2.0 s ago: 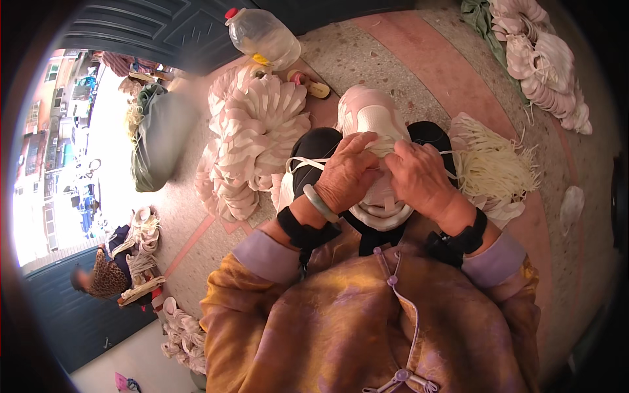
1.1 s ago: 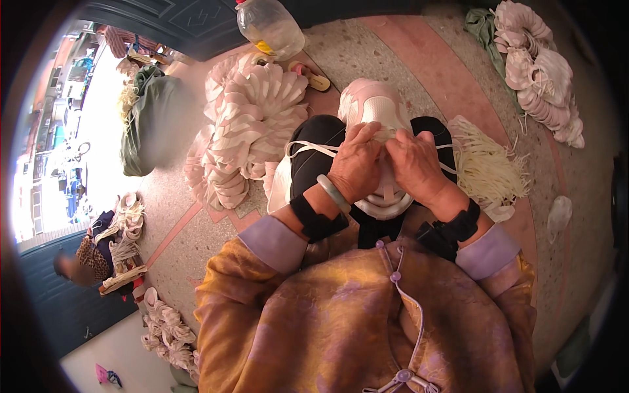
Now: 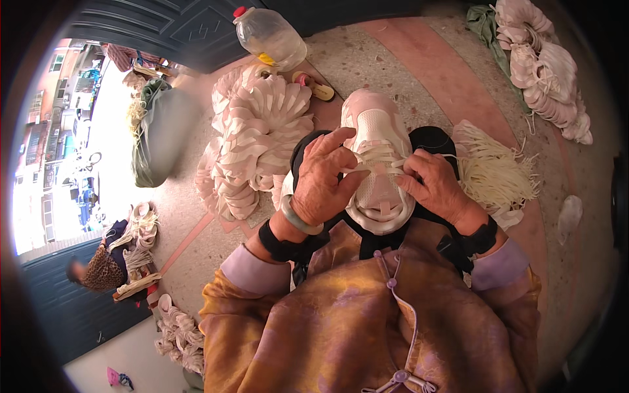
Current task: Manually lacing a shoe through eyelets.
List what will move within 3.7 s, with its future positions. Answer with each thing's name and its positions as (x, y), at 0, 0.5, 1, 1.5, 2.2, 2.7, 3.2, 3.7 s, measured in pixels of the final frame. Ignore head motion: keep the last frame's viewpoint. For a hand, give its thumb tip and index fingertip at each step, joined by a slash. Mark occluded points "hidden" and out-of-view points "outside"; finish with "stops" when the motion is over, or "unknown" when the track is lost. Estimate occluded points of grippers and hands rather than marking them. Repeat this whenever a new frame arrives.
left hand: (362, 177)/(353, 167) (371, 186)/(367, 175) (362, 181)/(363, 166) (368, 179)/(368, 173) (371, 166)/(365, 166) (366, 166)/(365, 158) (364, 181)/(366, 170) (368, 187)/(372, 173)
right hand: (399, 178)/(412, 176) (498, 184)/(503, 189) (496, 177)/(494, 173) (423, 189)/(422, 174) (421, 163)/(431, 175) (455, 176)/(457, 185) (423, 146)/(424, 146) (400, 186)/(402, 186)

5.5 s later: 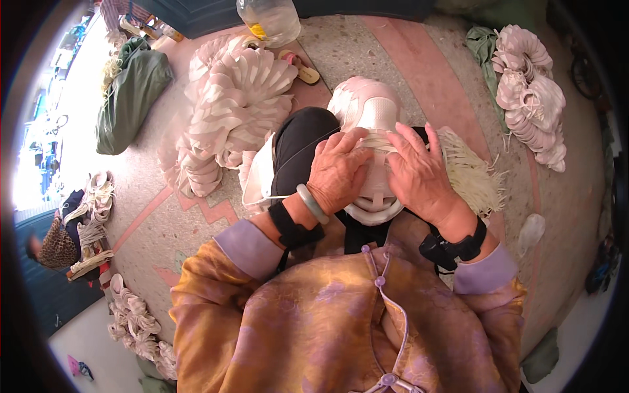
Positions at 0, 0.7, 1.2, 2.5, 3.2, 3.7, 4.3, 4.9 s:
flat white shoelace: (376, 142) (375, 140) (367, 151) (362, 154) (372, 152) (368, 152) (364, 155) (363, 157)
left hand: (360, 169)/(370, 154) (368, 164)/(372, 157) (216, 135)/(216, 136) (214, 155)/(215, 148) (363, 174)/(361, 146) (336, 167)/(339, 158) (232, 160)/(234, 158) (211, 152)/(217, 159)
right hand: (393, 168)/(397, 162) (391, 163)/(389, 156) (435, 140)/(436, 134) (395, 168)/(399, 149) (402, 169)/(408, 153) (420, 174)/(427, 170) (473, 186)/(472, 182) (478, 190)/(475, 188)

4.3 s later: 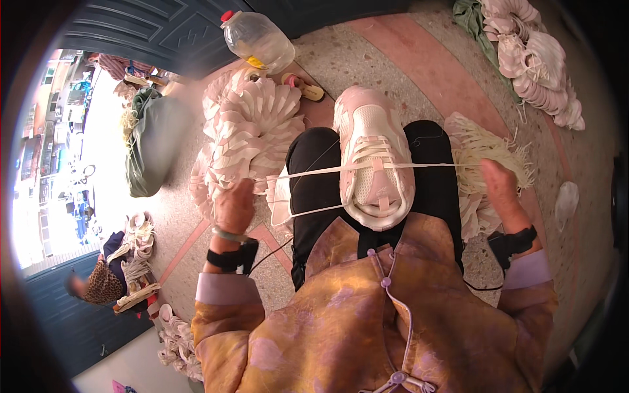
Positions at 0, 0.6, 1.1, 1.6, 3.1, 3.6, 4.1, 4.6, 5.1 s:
left hand: (250, 188)/(252, 187) (231, 185)/(238, 190) (345, 156)/(345, 163) (333, 162)/(335, 163) (339, 169)/(341, 177) stops
right hand: (486, 168)/(484, 165) (495, 171)/(492, 170) (408, 154)/(407, 153) (415, 149)/(411, 146) (417, 159)/(418, 155) (417, 159)/(418, 154) (415, 164)/(412, 160) (413, 158)/(414, 153) (412, 158)/(413, 156)

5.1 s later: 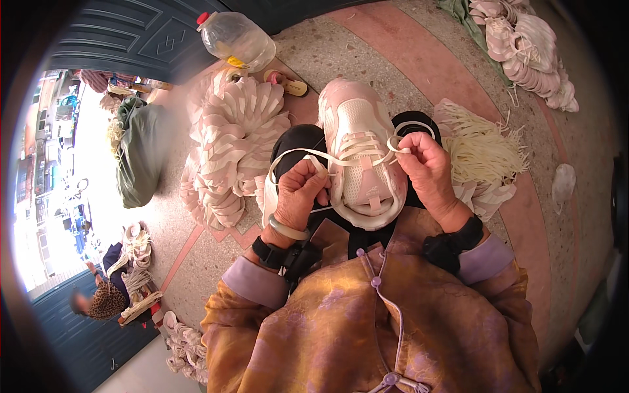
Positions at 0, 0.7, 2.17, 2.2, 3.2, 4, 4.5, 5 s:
white and pink sneaker: (362, 153) (362, 153) (354, 159) (354, 158) (348, 156) (354, 162) stops
flat white shoelace: (360, 152) (359, 154) (341, 159) (341, 158) (328, 148) (360, 153) (354, 158) (353, 164)
left hand: (324, 171)/(326, 178) (327, 169)/(329, 177) (346, 192)/(332, 166) (346, 192)/(333, 167) (336, 167)/(332, 167) (332, 180)/(328, 167) (311, 150)/(322, 150) (331, 180)/(331, 165)
right hand: (400, 153)/(400, 151) (400, 151)/(402, 163) (361, 180)/(357, 177) (357, 180)/(355, 177) (338, 161)/(344, 164) (482, 210)/(485, 210) (417, 200)/(418, 180) (446, 207)/(446, 206)

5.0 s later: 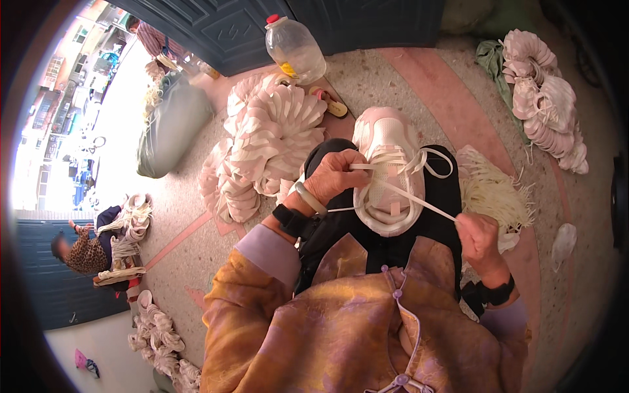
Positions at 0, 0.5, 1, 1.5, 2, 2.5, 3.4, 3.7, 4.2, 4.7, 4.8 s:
flat white shoelace: (389, 171) (390, 169) (407, 161) (412, 163) (390, 174) stops
left hand: (366, 182)/(369, 170) (369, 178)/(370, 167) (396, 185)/(398, 176) (402, 183)/(405, 177) (268, 195)/(268, 194) (318, 193)/(318, 187) (363, 189)/(356, 186) (363, 189)/(354, 186) (366, 188)/(360, 191) (364, 193)/(357, 196) (364, 192)/(356, 195)
right hand: (461, 224)/(462, 222) (457, 231)/(460, 229) (407, 191)/(415, 171) (417, 189)/(416, 175) (416, 197)/(417, 177) (420, 185)/(425, 173) (414, 185)/(424, 180) (413, 192)/(421, 186) (426, 158)/(427, 152) (427, 164)/(427, 162) (427, 162)/(425, 160)

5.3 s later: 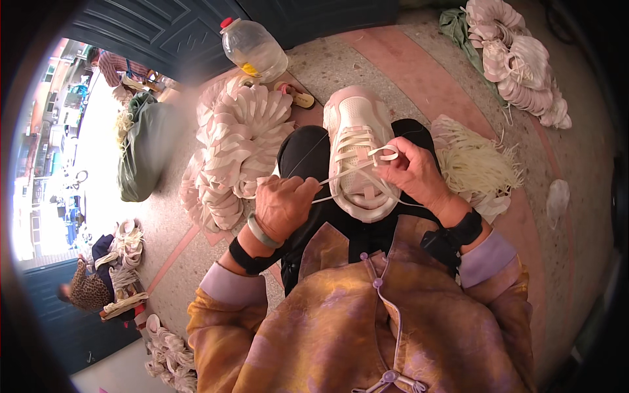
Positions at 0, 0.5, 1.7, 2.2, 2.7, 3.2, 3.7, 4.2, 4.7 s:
left hand: (314, 190)/(312, 191) (272, 200)/(273, 201) (278, 180)/(272, 177) (254, 189)/(253, 186) (199, 204)/(200, 206) (306, 191)/(309, 203) (332, 158)/(338, 166) (325, 169)/(331, 171) (327, 174)/(331, 173)
right hand: (379, 169)/(387, 158) (382, 172)/(390, 161) (384, 188)/(385, 174) (397, 180)/(398, 176) (494, 168)/(492, 162) (433, 174)/(426, 180) (411, 161)/(406, 159) (408, 164)/(406, 162) (406, 164)/(407, 162)

